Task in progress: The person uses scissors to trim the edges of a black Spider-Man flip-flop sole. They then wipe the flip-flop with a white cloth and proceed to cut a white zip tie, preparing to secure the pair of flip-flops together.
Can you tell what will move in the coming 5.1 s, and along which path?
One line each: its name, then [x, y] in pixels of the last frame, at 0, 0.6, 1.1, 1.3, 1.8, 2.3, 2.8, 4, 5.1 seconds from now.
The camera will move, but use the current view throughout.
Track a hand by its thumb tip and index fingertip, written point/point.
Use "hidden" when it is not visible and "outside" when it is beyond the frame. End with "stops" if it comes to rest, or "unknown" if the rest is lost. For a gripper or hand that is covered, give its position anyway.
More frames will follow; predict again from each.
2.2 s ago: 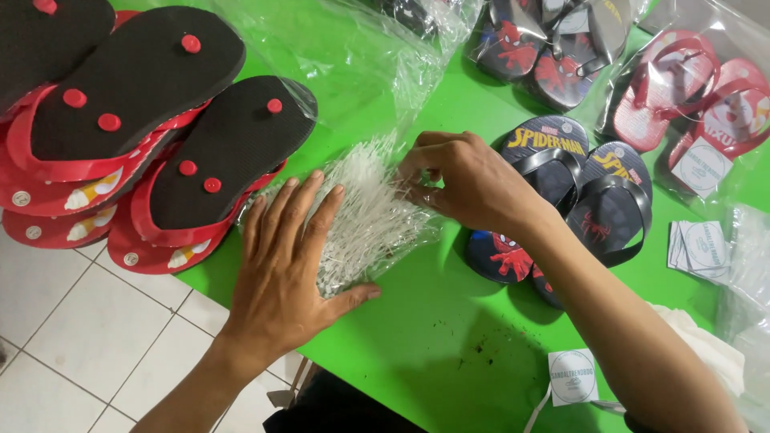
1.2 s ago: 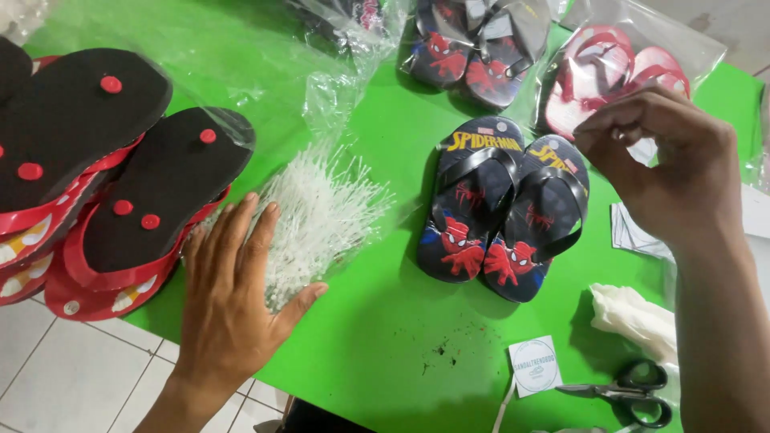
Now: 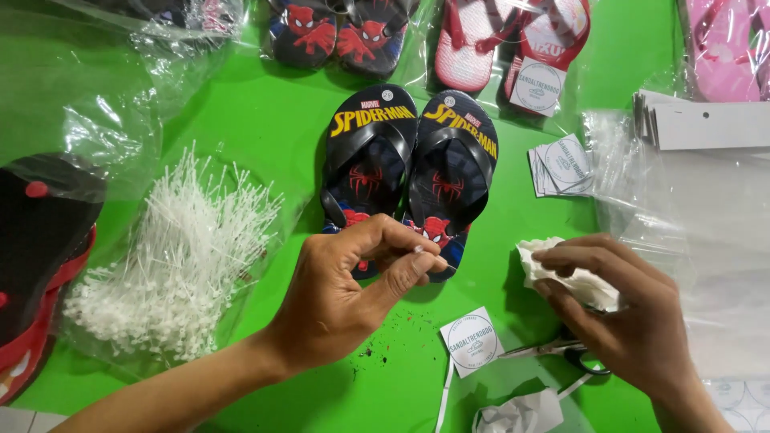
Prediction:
white plastic zip tie: [436, 244] [418, 224] [419, 249] [423, 231] [415, 224] [416, 215] [442, 216] [456, 237] [432, 284]
black-handled scissors: [559, 349] [563, 356] [619, 373] [512, 336] [465, 316] [469, 307] [465, 305] [463, 308] [471, 307]
left hand: [430, 262]/[435, 258] [388, 227]/[391, 219] [415, 263]/[420, 253] [409, 279]/[420, 267] [400, 270]/[412, 255] [416, 269]/[411, 239] [407, 271]/[412, 259] [418, 279]/[417, 270] [423, 283]/[424, 274]
right hand: [539, 290]/[540, 262] [591, 378]/[572, 317] [605, 403]/[582, 338] [483, 364]/[494, 311] [435, 342]/[461, 297] [439, 335]/[468, 293] [437, 321]/[467, 293] [428, 316]/[459, 294] [434, 318]/[470, 294]

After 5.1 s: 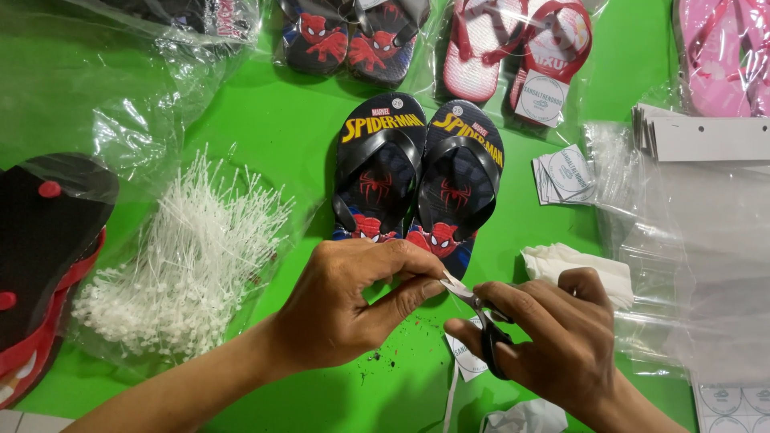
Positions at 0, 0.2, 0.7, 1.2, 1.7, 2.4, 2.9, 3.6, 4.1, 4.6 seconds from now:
white plastic zip tie: [451, 289] [456, 293] [461, 306] [462, 282] [471, 273] [456, 284] [461, 301] [470, 299] [466, 304] [453, 360]
black-handled scissors: [484, 313] [483, 313] [485, 310] [483, 314] [484, 311] [487, 309] [515, 305] [525, 291] [516, 308] [495, 308]
left hand: [442, 288]/[444, 279] [441, 288]/[443, 279] [439, 282]/[440, 279] [441, 283]/[441, 277] [440, 283]/[440, 277] [443, 285]/[442, 279] [444, 284]/[439, 289] [456, 302]/[459, 285] [455, 299]/[454, 296] [445, 292]/[453, 287]
right hand: [447, 323]/[483, 300] [447, 318]/[482, 302] [448, 328]/[486, 299] [446, 330]/[481, 301] [451, 315]/[485, 306] [458, 309]/[493, 305] [466, 323]/[483, 290] [491, 323]/[490, 291] [477, 326]/[485, 304] [464, 320]/[483, 287]

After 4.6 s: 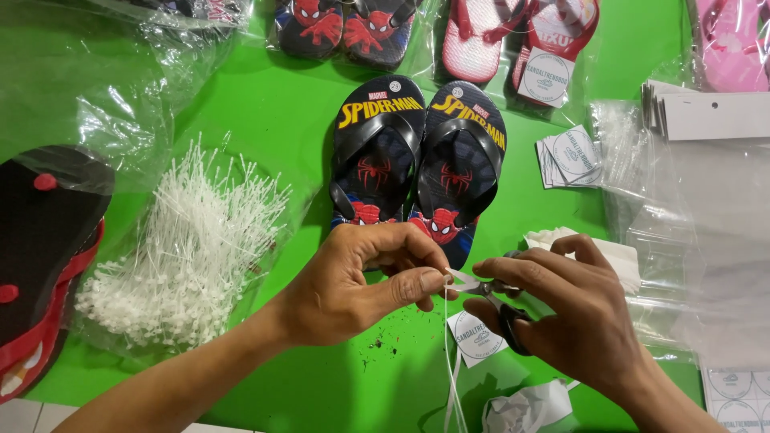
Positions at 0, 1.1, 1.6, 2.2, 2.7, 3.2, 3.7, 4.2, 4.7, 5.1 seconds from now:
white plastic zip tie: [448, 349] [433, 355] [430, 356] [402, 357] [437, 361] [444, 361] [398, 361] [370, 342] [361, 319] [433, 360]
left hand: [439, 280]/[448, 275] [441, 286]/[443, 283] [435, 286]/[443, 287] [434, 289]/[438, 297] [435, 285]/[442, 282] [440, 285]/[442, 282] [435, 286]/[442, 292] [433, 284]/[439, 295] [436, 282]/[440, 290] [434, 285]/[442, 283]
right hand: [462, 308]/[481, 274] [451, 305]/[484, 292] [452, 312]/[483, 290] [455, 310]/[488, 292] [449, 316]/[481, 293] [453, 302]/[492, 296] [454, 312]/[489, 294] [454, 308]/[494, 295] [457, 296]/[500, 295] [448, 307]/[487, 296]

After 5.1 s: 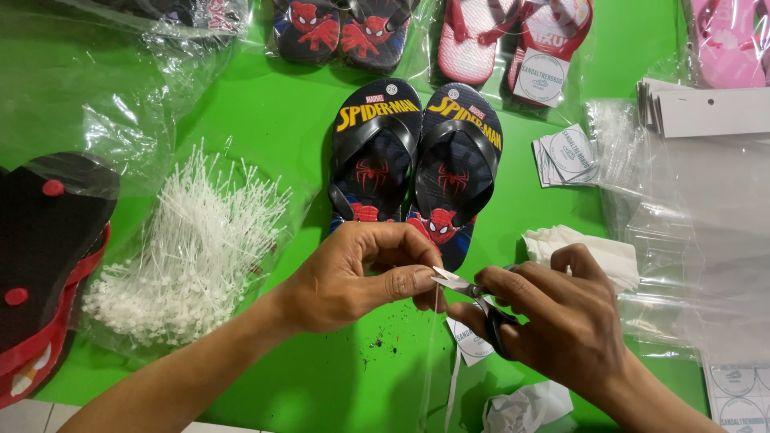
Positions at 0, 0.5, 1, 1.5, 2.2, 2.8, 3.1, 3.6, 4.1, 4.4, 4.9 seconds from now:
white plastic zip tie: [431, 355] [446, 351] [445, 342] [446, 346] [415, 330] [409, 326] [419, 303] [432, 276] [435, 275] [431, 258] [425, 245]
black-handled scissors: [482, 298] [485, 297] [484, 294] [483, 297] [485, 290] [516, 321] [528, 296] [506, 297] stops
left hand: [431, 281]/[440, 279] [435, 278]/[440, 279] [434, 278]/[439, 279] [434, 280]/[438, 280] [395, 248]/[402, 250] [409, 272]/[406, 275] [399, 237]/[397, 241] [400, 225]/[402, 226] [429, 272]/[437, 274] [427, 254]/[440, 260] [427, 260]/[424, 242]
right hand: [447, 304]/[486, 293] [455, 293]/[493, 286] [461, 289]/[496, 282] [456, 293]/[498, 292] [467, 295]/[491, 285] [519, 356]/[503, 305] [547, 327]/[523, 285] [536, 319]/[506, 274] [419, 294]/[437, 303] [436, 282]/[436, 267] [433, 268]/[438, 246]

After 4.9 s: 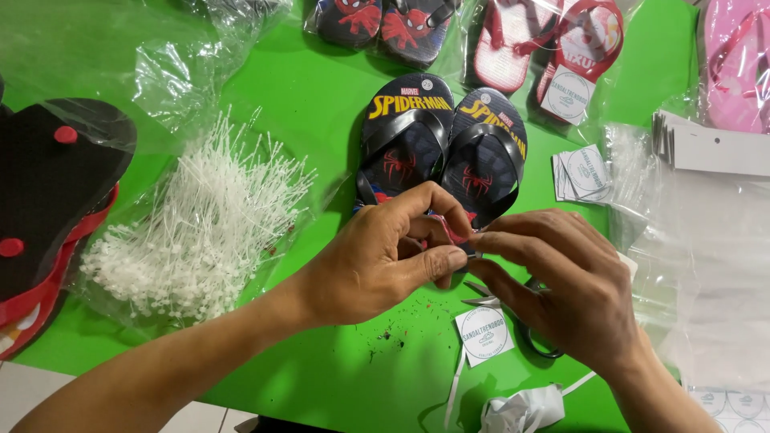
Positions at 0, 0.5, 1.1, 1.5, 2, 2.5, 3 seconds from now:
white plastic zip tie: [463, 244] [516, 180] [492, 171] [460, 170] [454, 165] [452, 163] [450, 179]
left hand: [465, 259]/[463, 240] [424, 189]/[418, 173] [415, 189]/[414, 160] [402, 187]/[411, 139] [394, 158]/[394, 159] [422, 162]/[420, 170] [434, 180]/[442, 178]
right hand: [467, 267]/[476, 247] [584, 201]/[580, 215] [537, 208]/[549, 224] [502, 180]/[502, 188] [498, 170]/[499, 179] [478, 172]/[470, 180] [454, 182]/[453, 177]

